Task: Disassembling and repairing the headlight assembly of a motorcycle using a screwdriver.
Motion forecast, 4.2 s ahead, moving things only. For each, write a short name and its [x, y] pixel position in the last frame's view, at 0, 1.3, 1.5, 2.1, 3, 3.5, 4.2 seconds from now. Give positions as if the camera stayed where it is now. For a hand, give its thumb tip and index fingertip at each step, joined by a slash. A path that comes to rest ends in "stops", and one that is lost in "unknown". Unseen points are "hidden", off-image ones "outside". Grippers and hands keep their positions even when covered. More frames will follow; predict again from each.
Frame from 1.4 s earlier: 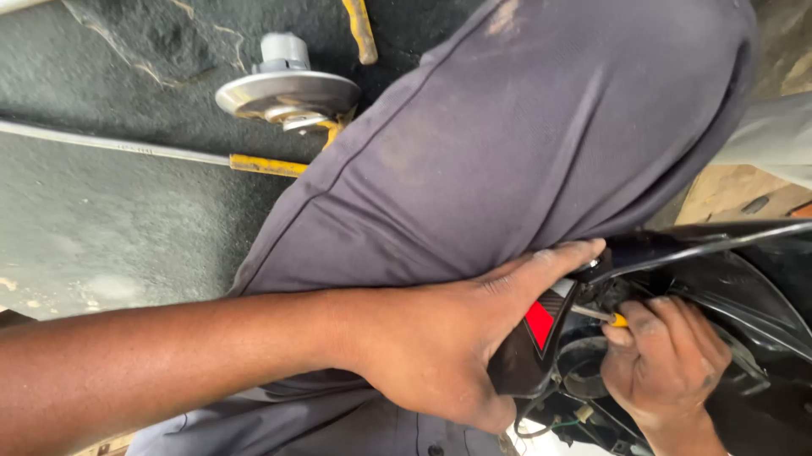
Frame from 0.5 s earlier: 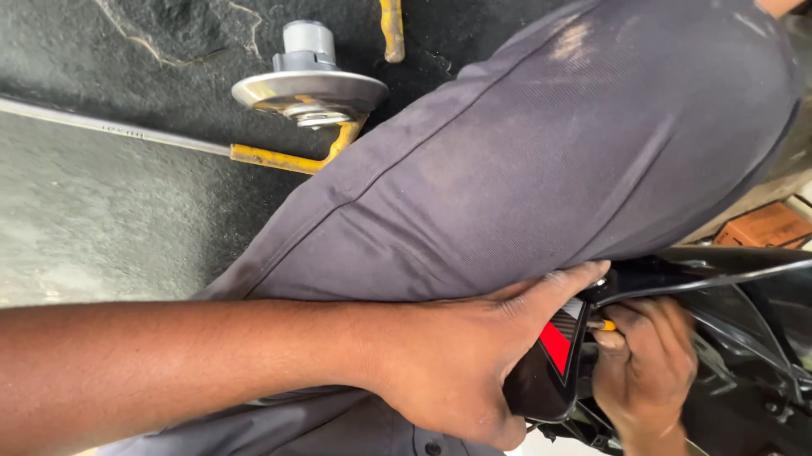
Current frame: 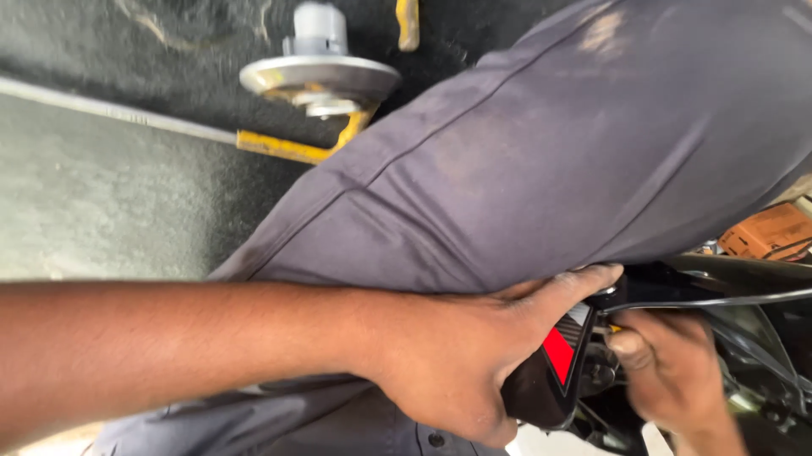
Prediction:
black motorcycle headlight assembly: [698, 374] outside outside [771, 315] [780, 350] [784, 320] outside
green-handled screwdriver with yellow sleeve: [615, 329] [665, 250] [652, 248] [630, 271] [633, 272] [650, 236] hidden
left hand: [497, 437]/[601, 257] [634, 380]/[645, 138] [612, 389]/[652, 151] [541, 386]/[664, 229] [541, 414]/[696, 249] [555, 420]/[674, 216] outside
right hand: [612, 338]/[615, 327] [643, 280]/[648, 256] [641, 276]/[646, 245] [624, 279]/[631, 260] [634, 277]/[651, 253] [671, 254]/[663, 226] [638, 307]/[626, 305]

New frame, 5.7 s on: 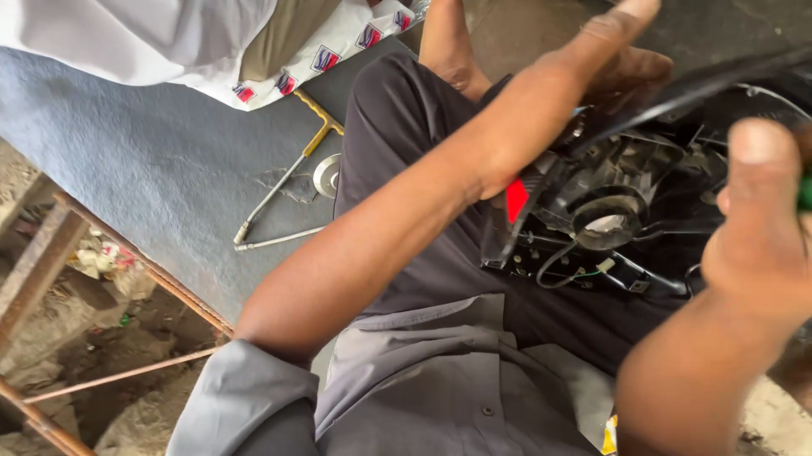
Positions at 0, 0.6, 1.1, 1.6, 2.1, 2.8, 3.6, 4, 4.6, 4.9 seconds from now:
black motorcycle headlight assembly: [641, 184] [666, 202] [682, 175] [693, 178] [730, 117] [720, 197] [756, 193] [653, 213] [672, 170] [677, 164]
green-handled screwdriver with yellow sleeve: [804, 193] outside outside outside [642, 250] [687, 179] [680, 206] [641, 242] [573, 160] [597, 145]
left hand: [627, 3]/[659, 60] [587, 199]/[627, 109] [552, 141]/[604, 99] [561, 147]/[597, 110] [584, 222]/[563, 113] [552, 104]/[560, 98] [625, 120]/[599, 61] [538, 140]/[534, 86] [540, 149]/[512, 94] [538, 153]/[498, 116]
right hand: [763, 155]/[753, 171] [746, 119]/[760, 90] [704, 87]/[729, 69] [776, 135]/[795, 110] [631, 270]/[646, 238] [678, 206]/[692, 177] [689, 219]/[688, 195] [648, 270]/[657, 248] [589, 176]/[584, 154] [602, 154]/[597, 141]

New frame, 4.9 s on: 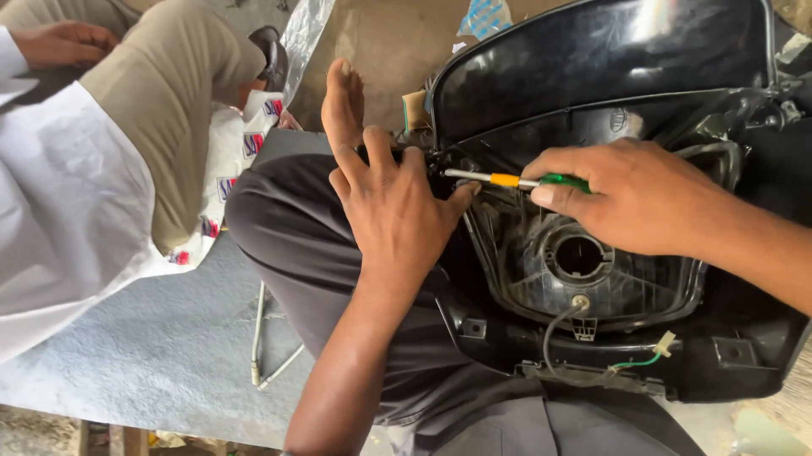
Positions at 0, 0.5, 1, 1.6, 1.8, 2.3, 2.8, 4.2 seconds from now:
black motorcycle headlight assembly: [603, 196] [572, 201] [560, 208] [560, 215] [563, 214] [564, 210] [565, 210] [556, 208]
green-handled screwdriver with yellow sleeve: [523, 182] [526, 198] [530, 200] [532, 198] [538, 198] [529, 192] [540, 195] [551, 207]
left hand: [467, 197]/[415, 173] [462, 201]/[407, 184] [464, 219]/[406, 189] [467, 222]/[406, 192] [471, 220]/[412, 189] [468, 222]/[415, 194] [469, 221]/[417, 189] [468, 216]/[422, 184]
right hand: [524, 199]/[526, 172] [535, 219]/[537, 203] [537, 219]/[535, 195] [542, 215]/[541, 190] [547, 215]/[546, 193] [522, 199]/[548, 182] [548, 207]/[578, 186] [560, 223]/[552, 194]

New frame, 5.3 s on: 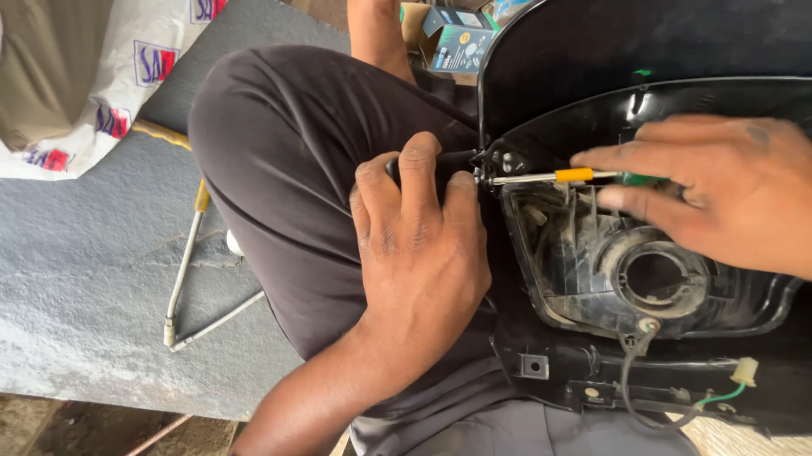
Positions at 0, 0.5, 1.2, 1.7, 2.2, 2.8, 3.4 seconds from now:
green-handled screwdriver with yellow sleeve: [596, 174] [597, 191] [592, 190] [568, 175] [574, 168] [601, 223] [638, 296]
left hand: [459, 206]/[455, 187] [465, 198]/[460, 178] [473, 197]/[465, 173] [467, 195]/[457, 181] [466, 195]/[463, 181] [470, 201]/[462, 174] [473, 204]/[461, 178]
right hand: [635, 187]/[591, 150] [627, 212]/[584, 179] [592, 206]/[602, 187] [581, 191]/[566, 166] [588, 191]/[583, 145] [499, 191]/[508, 163] [497, 195]/[496, 160]

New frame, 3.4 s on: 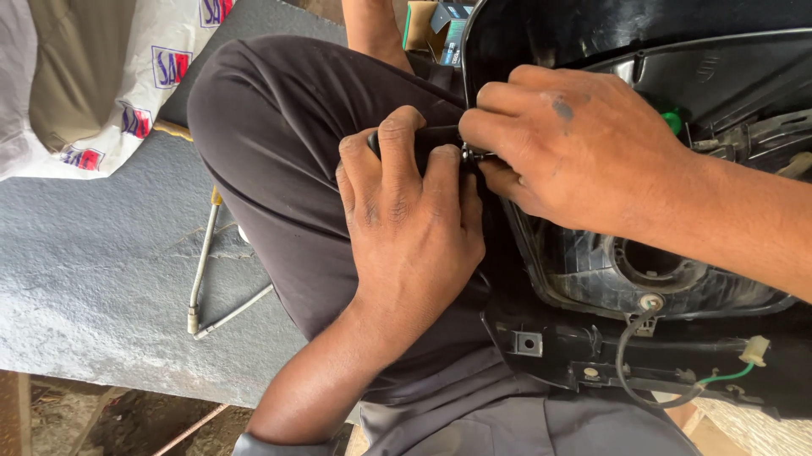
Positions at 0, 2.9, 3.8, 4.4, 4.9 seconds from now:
black motorcycle headlight assembly: [647, 209] hidden [579, 194] [651, 211] [652, 212]
small metal screw: hidden outside hidden hidden [581, 303]
right hand: [487, 171]/[485, 134] outside [582, 380]/[589, 362] [565, 328]/[570, 316] [584, 305]/[591, 295]

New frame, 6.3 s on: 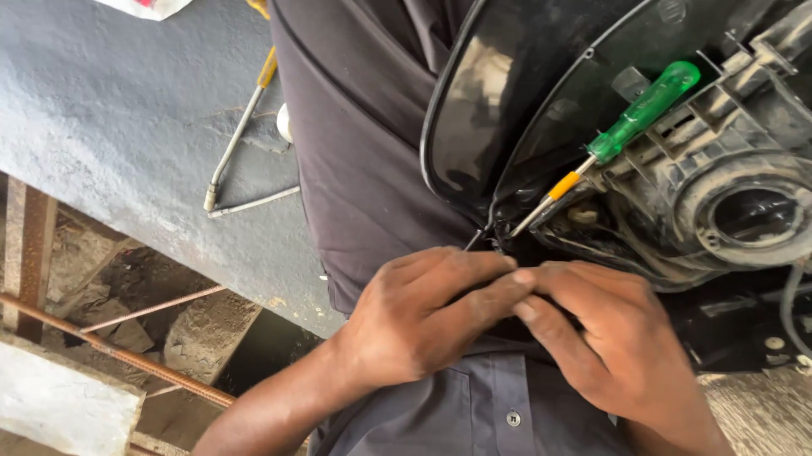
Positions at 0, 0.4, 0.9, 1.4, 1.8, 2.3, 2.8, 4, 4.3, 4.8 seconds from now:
black motorcycle headlight assembly: [660, 171] [660, 171] [613, 162] [617, 178] stops
green-handled screwdriver with yellow sleeve: [605, 147] [605, 147] [594, 165] [639, 288] [495, 297] [551, 277] [539, 303] [509, 285] [512, 290] [676, 295]
left hand: [501, 304]/[520, 267] [446, 267]/[462, 256] [484, 273]/[469, 216] [569, 336]/[518, 305] [500, 323]/[467, 291] [505, 317]/[459, 288] [512, 328]/[471, 298] [502, 307]/[430, 333] [493, 307]/[448, 284] [533, 311]/[497, 261]
right hand: [525, 297]/[530, 279] [611, 203]/[585, 160] [598, 169]/[597, 150] [642, 298]/[637, 279] [694, 308]/[646, 265] [682, 285]/[612, 262] [616, 311]/[563, 282] [595, 270]/[608, 263] [584, 296]/[585, 276] [681, 295]/[644, 270]

